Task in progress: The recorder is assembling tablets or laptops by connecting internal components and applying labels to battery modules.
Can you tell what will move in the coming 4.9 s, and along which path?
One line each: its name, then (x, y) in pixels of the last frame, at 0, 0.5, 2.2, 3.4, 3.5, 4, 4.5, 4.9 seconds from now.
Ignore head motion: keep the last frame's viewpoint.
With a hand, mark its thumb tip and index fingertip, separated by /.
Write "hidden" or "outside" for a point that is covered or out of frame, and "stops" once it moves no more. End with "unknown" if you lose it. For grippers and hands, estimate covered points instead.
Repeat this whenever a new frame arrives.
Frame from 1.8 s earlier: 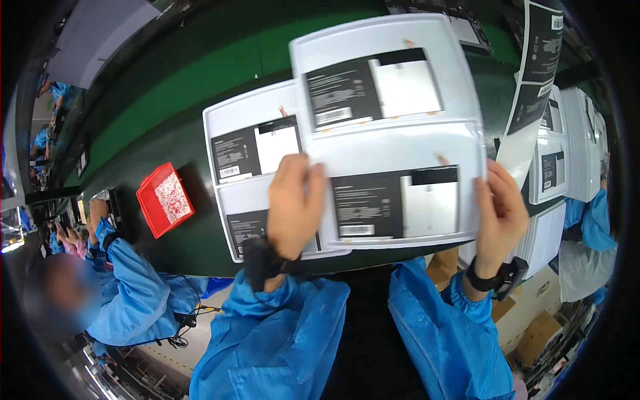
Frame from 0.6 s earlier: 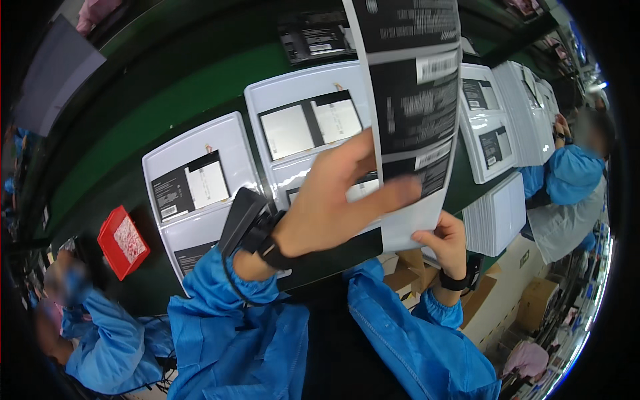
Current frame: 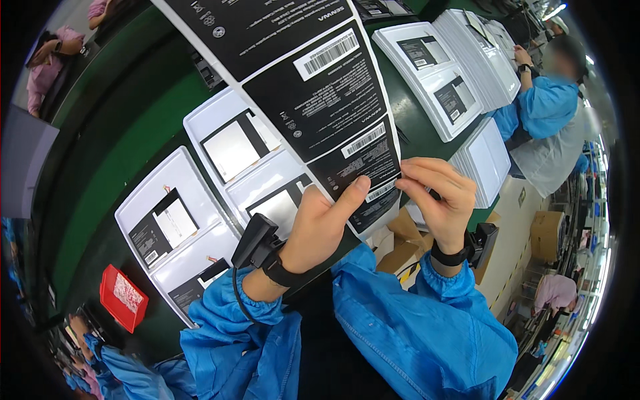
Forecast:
long strip of black labels: (345, 140) (348, 139) (371, 50) (329, 75) (319, 73) (314, 73) (276, 80) (335, 108)
black barcode label: (372, 203) (374, 198) (242, 149) (229, 148) stops
black barcode label: (355, 165) (359, 162) hidden (337, 124) (334, 124) (338, 124) (408, 135) (293, 249)
left hand: (366, 181)/(379, 165) (368, 175)/(382, 159) (198, 181)/(197, 163) (326, 113)/(328, 80) (332, 94)/(339, 77) (331, 90)/(343, 78) (277, 103)/(288, 91) (285, 259)/(276, 272)
right hand: (400, 183)/(404, 171) (402, 186)/(409, 177) (258, 137)/(265, 138) (368, 101)/(376, 86) (366, 97)/(372, 81) (373, 104)/(375, 92) (465, 176)/(469, 166) (312, 242)/(313, 216)

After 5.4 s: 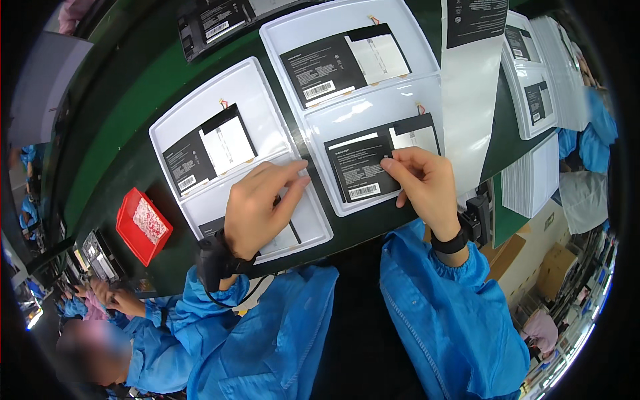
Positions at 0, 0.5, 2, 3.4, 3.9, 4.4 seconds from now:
white tray with two batteries: (365, 100) (365, 100) (338, 99) (239, 168) (236, 169) (232, 175)
black barcode label: (362, 166) (359, 165) (234, 240) stops
left hand: (301, 183)/(302, 166) (315, 191)/(325, 175) (267, 160)/(263, 166) (191, 201)/(192, 198) (191, 208)/(189, 207) (194, 213)/(187, 217)
right hand: (386, 162)/(387, 161) (382, 160)/(383, 159) (453, 148)/(459, 126) (329, 211)/(324, 181) (325, 228)/(324, 197) (329, 229)/(325, 209)

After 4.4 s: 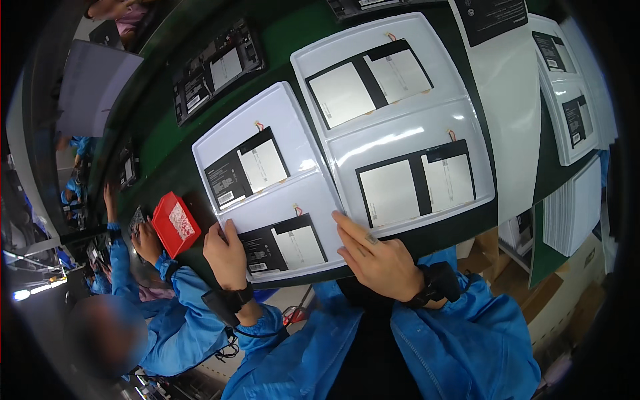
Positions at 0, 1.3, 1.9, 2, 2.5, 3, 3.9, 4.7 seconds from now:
white tray with two batteries: (265, 192) (417, 188) (596, 112) (583, 97) (566, 96) stops
open tablet chassis with battery: (216, 72) (216, 72) (201, 96) (201, 95) (192, 76) (299, 7) (242, 19) (288, 254)
open tablet chassis with battery: (368, 6) (368, 6) (368, 6) (368, 6) (368, 6) (368, 6) (254, 74) hidden
black tweezers: hidden hidden hidden hidden (504, 138) (518, 133) (574, 172) (492, 140)
left hand: (227, 222)/(222, 225) (231, 277)/(244, 229) (171, 118)/(168, 130) (168, 120)/(166, 132) (148, 102)/(161, 100) (252, 11)/(256, 23) (179, 71)/(187, 55) (253, 300)/(244, 273)
right hand: (346, 253)/(345, 233) (483, 293)/(500, 231) (605, 184)/(606, 169) (599, 159)/(600, 143) (589, 172)/(595, 167) (518, 138)/(521, 130) (572, 181)/(581, 167) (459, 149)/(457, 142)

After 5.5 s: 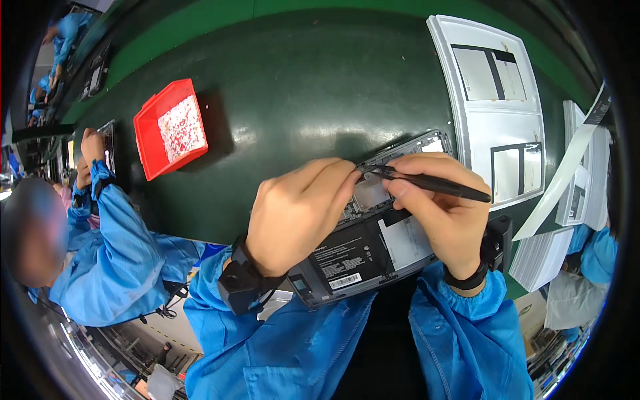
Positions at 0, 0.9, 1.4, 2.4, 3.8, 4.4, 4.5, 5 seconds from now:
black tweezers: (428, 183) (412, 214) (416, 219) (430, 197) (426, 196) (420, 195) (417, 199) (403, 210)
left hand: (350, 178)/(349, 168) (337, 192)/(339, 179) (337, 194)/(338, 180) (308, 185)/(302, 166) (336, 187)/(331, 174) (344, 203)/(350, 179) (343, 204)/(349, 180) (336, 205)/(339, 186)
right hand: (394, 189)/(398, 163) (372, 201)/(376, 181) (371, 203)/(375, 183) (386, 189)/(391, 170) (382, 187)/(385, 169) (384, 184)/(386, 167) (382, 186)/(382, 168) (367, 196)/(366, 178)

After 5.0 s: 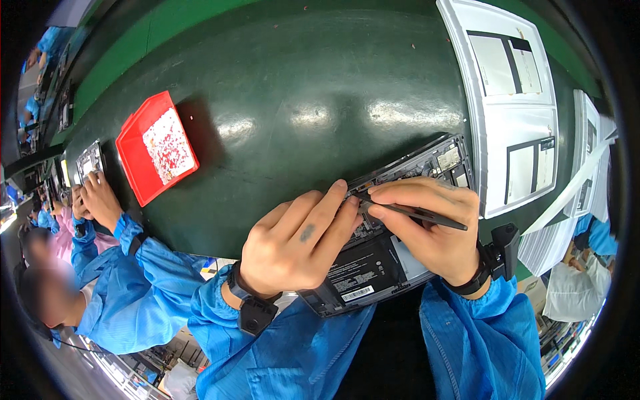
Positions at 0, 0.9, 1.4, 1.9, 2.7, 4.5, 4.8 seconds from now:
open tablet chassis with battery: (378, 228) (378, 228) (366, 235) outside outside stops
black tweezers: (415, 212) (445, 205) (510, 213) (524, 232) (494, 204) (417, 205) (417, 205)
left hand: (346, 217)/(348, 200) (237, 248)/(238, 234) (265, 294)/(233, 235) outside (391, 117)/(376, 90) unknown
right hand: (380, 213)/(378, 194) (412, 209)/(416, 189) (497, 227)/(501, 197) (520, 240)/(517, 216) (472, 208)/(475, 185) (391, 203)/(394, 184) (390, 205)/(392, 187)

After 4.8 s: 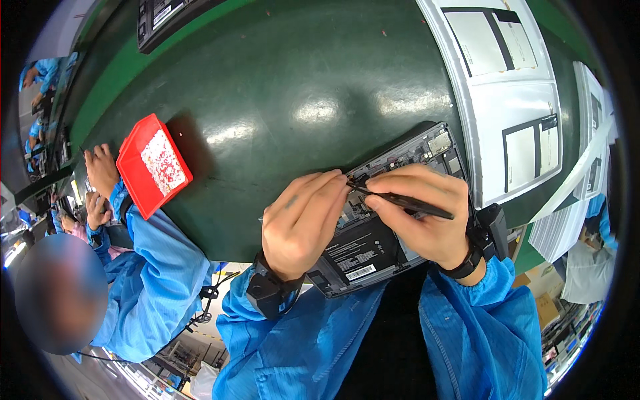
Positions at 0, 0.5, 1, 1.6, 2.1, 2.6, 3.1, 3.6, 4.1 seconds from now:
black tweezers: (402, 201) (418, 189) (405, 199) (397, 204) (421, 193) (419, 186) (423, 183) (427, 179) (426, 178)
left hand: (339, 189)/(339, 178) (314, 190)/(308, 179) (340, 188)/(338, 174) (338, 189)/(336, 176) (260, 186)/(258, 177) (220, 181)/(205, 171) (353, 183)/(349, 168) (345, 187)/(341, 175) (347, 190)/(343, 180)
right hand: (375, 203)/(374, 184) (390, 193)/(393, 172) (376, 203)/(378, 182) (369, 205)/(370, 185) (391, 195)/(394, 175) (389, 188)/(392, 169) (392, 185)/(394, 167) stops

